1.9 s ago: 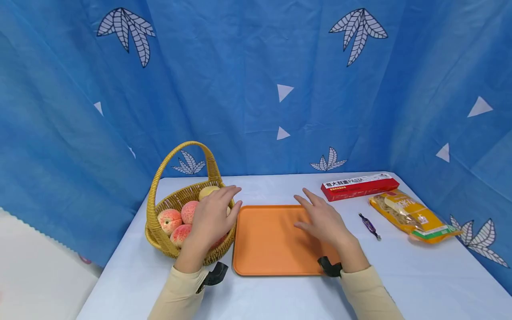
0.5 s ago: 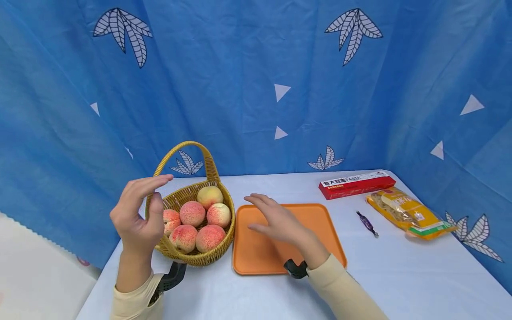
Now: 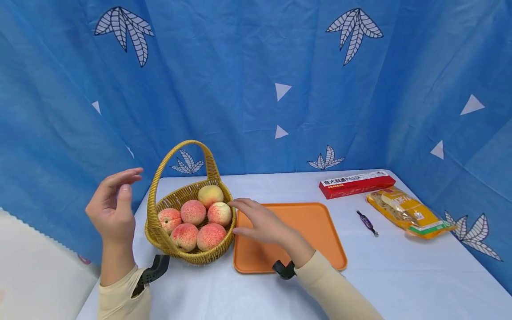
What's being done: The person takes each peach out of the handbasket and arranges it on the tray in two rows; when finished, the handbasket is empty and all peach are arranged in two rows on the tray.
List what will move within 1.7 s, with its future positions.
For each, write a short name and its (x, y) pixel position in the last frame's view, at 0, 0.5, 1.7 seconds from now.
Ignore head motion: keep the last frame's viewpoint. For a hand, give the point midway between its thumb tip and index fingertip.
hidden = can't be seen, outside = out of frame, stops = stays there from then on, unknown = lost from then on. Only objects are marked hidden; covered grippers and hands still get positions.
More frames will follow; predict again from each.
left hand: (126, 177) (127, 180) (158, 195)
right hand: (228, 219) (214, 225) (201, 238)

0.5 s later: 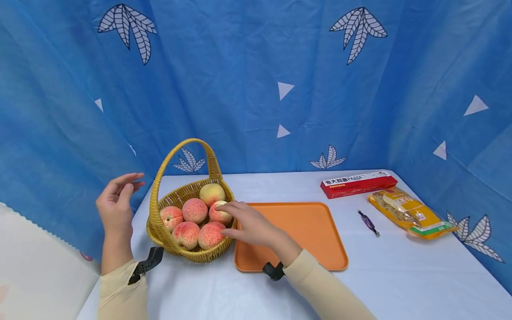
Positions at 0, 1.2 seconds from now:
left hand: (129, 178) (160, 193)
right hand: (216, 223) (203, 236)

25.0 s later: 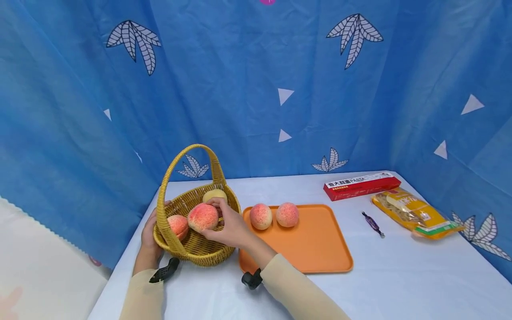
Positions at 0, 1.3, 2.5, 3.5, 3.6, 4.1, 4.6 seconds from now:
pink peach: (203, 218) (238, 209) (271, 194) (294, 190) (296, 191) (306, 195) (309, 204)
right hand: (201, 218) (237, 208) (271, 189) (292, 187) (294, 188) (303, 190) (306, 200)

